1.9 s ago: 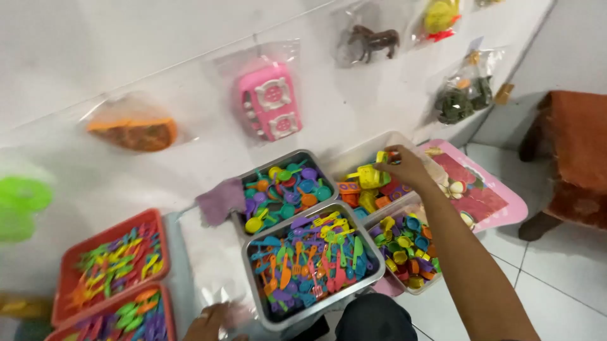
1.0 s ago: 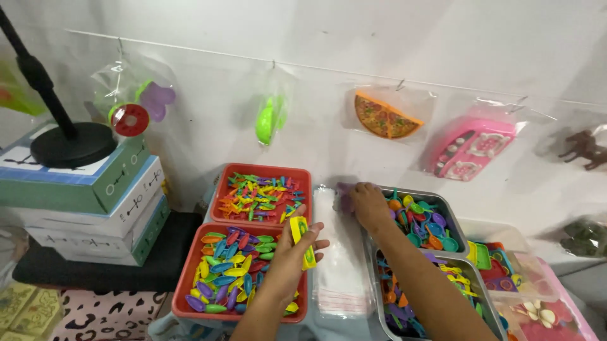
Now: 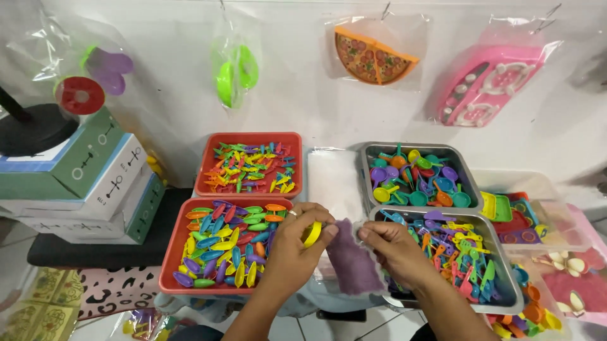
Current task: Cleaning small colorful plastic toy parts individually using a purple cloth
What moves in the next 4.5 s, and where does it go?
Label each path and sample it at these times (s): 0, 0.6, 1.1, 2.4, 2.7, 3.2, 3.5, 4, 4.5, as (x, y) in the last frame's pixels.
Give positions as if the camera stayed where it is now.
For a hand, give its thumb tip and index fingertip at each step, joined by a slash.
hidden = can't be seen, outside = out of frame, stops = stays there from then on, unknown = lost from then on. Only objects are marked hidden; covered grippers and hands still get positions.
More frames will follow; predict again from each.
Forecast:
yellow toy stove: (313, 234) (319, 236) (317, 240) (299, 223) (298, 221) (300, 227) (301, 231) (302, 238) (285, 224)
purple cloth: (352, 260) (348, 252) (348, 258) (310, 260) (312, 257) (320, 238) (311, 250) (317, 240) (298, 266)
left hand: (334, 231)/(333, 227) (343, 240)/(339, 231) (338, 239)/(334, 227) (268, 208)/(307, 187) (271, 213)/(310, 190) (295, 227)/(331, 203) (281, 219)/(316, 197) (276, 207)/(316, 191) (255, 202)/(296, 191)
right hand: (364, 232)/(364, 244) (360, 235)/(351, 236) (351, 250)/(347, 235) (319, 278)/(305, 246) (319, 276)/(305, 247) (326, 255)/(321, 221) (327, 268)/(317, 230) (330, 267)/(317, 227) (320, 282)/(298, 245)

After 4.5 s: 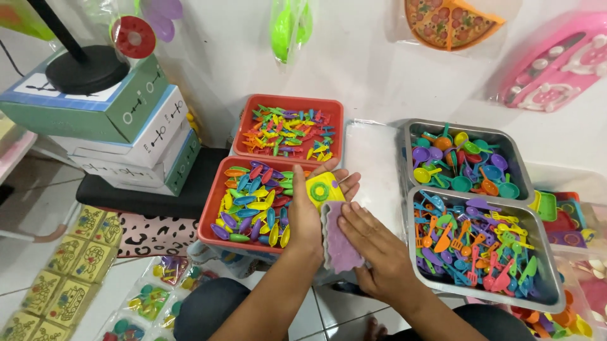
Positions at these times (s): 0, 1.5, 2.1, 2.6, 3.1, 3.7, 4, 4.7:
yellow toy stove: (325, 195) (358, 236) (330, 191) (344, 213) (328, 197) (329, 204) (324, 199) (339, 203)
purple cloth: (340, 239) (372, 219) (339, 241) (357, 212) (344, 223) (348, 244) (380, 216) (355, 224)
left hand: (298, 169)/(339, 162) (346, 192)/(368, 174) (298, 175)/(346, 154) (326, 184)/(356, 168) (308, 177)/(348, 164) (273, 169)/(323, 145) (284, 166)/(328, 147) (317, 181)/(358, 161)
right hand: (357, 258)/(341, 218) (365, 227)/(368, 201) (346, 252)/(336, 214) (360, 236)/(351, 204) (352, 250)/(343, 225) (362, 248)/(344, 222) (395, 218)/(386, 205) (363, 252)/(348, 220)

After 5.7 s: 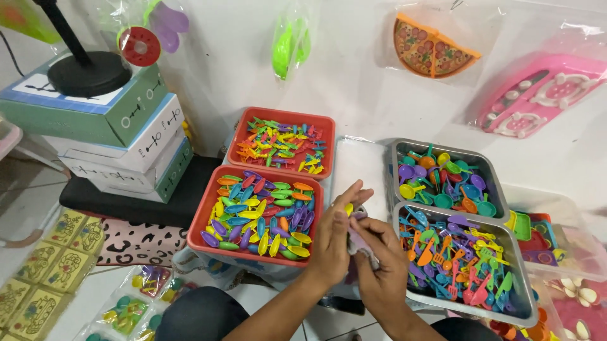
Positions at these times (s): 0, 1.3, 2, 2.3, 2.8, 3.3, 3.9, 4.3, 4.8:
yellow toy stove: (349, 209) (316, 203) (329, 198) (329, 211) (375, 234) (360, 205) (371, 214) (374, 211) (374, 197)
purple cloth: (359, 239) (331, 236) (334, 224) (342, 236) (411, 215) (379, 227) (397, 226) (405, 222) (382, 226)
left hand: (341, 212)/(362, 183) (297, 180)/(336, 171) (286, 185)/(343, 178) (313, 182)/(346, 180) (372, 214)/(385, 225) (344, 206)/(353, 204) (359, 210)/(374, 208) (364, 212)/(367, 202) (363, 215)/(364, 204)
right hand: (358, 250)/(351, 223) (338, 262)/(331, 232) (327, 259)/(325, 223) (343, 252)/(340, 232) (413, 217)/(414, 206) (384, 246)/(369, 216) (389, 237)/(382, 212) (412, 212)/(405, 205) (385, 241)/(380, 216)

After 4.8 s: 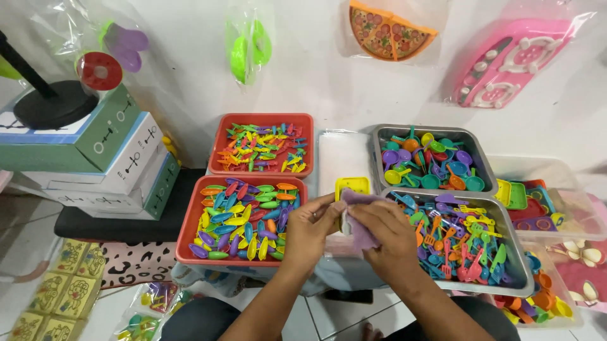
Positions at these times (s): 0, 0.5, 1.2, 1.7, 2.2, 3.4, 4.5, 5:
yellow toy stove: (351, 189) (355, 191) (354, 213) (353, 205) (348, 214) (340, 206) (331, 201) (334, 202)
purple cloth: (360, 218) (362, 219) (375, 211) (373, 224) (366, 211) (360, 221) (346, 242) (346, 249)
left hand: (341, 209)/(343, 199) (340, 208)/(347, 197) (344, 213)/(344, 201) (349, 222)/(348, 204) (342, 215)/(343, 203) (328, 206)/(327, 197) (314, 200)/(332, 173) (318, 204)/(341, 181)
right hand: (366, 233)/(356, 209) (362, 230)/(351, 207) (369, 216)/(369, 197) (364, 212)/(358, 209) (371, 209)/(358, 195) (364, 235)/(348, 214) (353, 240)/(343, 219) (342, 239)/(334, 223)

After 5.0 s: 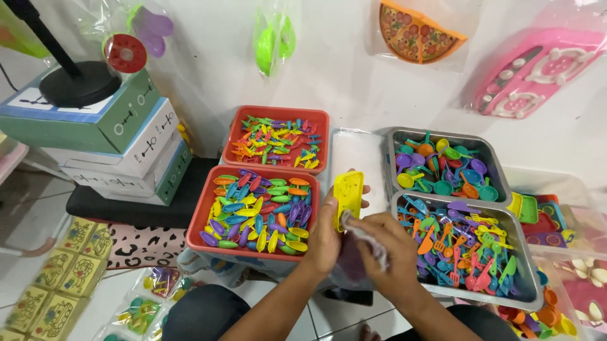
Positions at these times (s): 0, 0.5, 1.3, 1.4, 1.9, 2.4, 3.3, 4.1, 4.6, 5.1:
yellow toy stove: (348, 199) (350, 207) (354, 201) (350, 206) (353, 204) (359, 214) (359, 212) (342, 225) (344, 240) (320, 196)
purple cloth: (358, 246) (369, 234) (361, 234) (371, 231) (363, 230) (382, 226) (389, 213) (367, 206) (361, 205) (338, 219)
left hand: (332, 200)/(356, 178) (330, 201)/(359, 194) (337, 202)/(349, 204) (334, 199)/(353, 206) (339, 197)/(353, 207) (346, 202)/(362, 218) (363, 213)/(342, 185) (318, 193)/(354, 170) (330, 196)/(358, 186) (299, 187)/(322, 158)
right hand: (355, 237)/(347, 220) (366, 235)/(360, 211) (361, 237)/(351, 210) (367, 231)/(358, 207) (364, 234)/(355, 211) (375, 227)/(373, 200) (376, 216)/(381, 195) (345, 240)/(340, 212) (351, 230)/(347, 199) (335, 254)/(324, 225)

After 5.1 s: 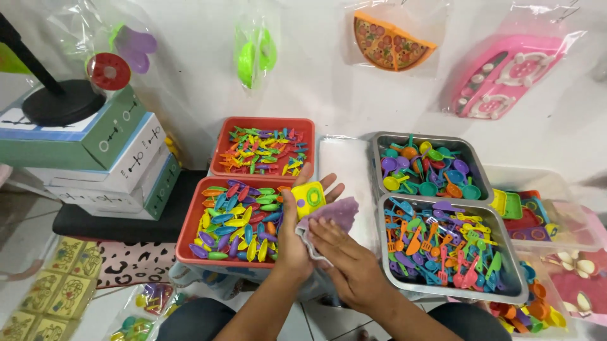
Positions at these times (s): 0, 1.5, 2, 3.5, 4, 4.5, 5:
yellow toy stove: (309, 202) (332, 245) (318, 221) (304, 219) (332, 213) (330, 229) (334, 236)
purple cloth: (327, 224) (347, 214) (333, 228) (321, 238) (337, 232) (350, 216) (345, 218)
left hand: (288, 194)/(311, 165) (316, 201)/(346, 185) (289, 189)/(321, 174) (267, 190)/(297, 191) (295, 216)/(340, 179) (329, 201)/(337, 184) (297, 198)/(349, 194)
right hand: (325, 259)/(314, 231) (342, 235)/(338, 202) (333, 243)/(338, 211) (316, 263)/(311, 248) (343, 242)/(335, 225) (357, 222)/(351, 217) (342, 235)/(342, 222)

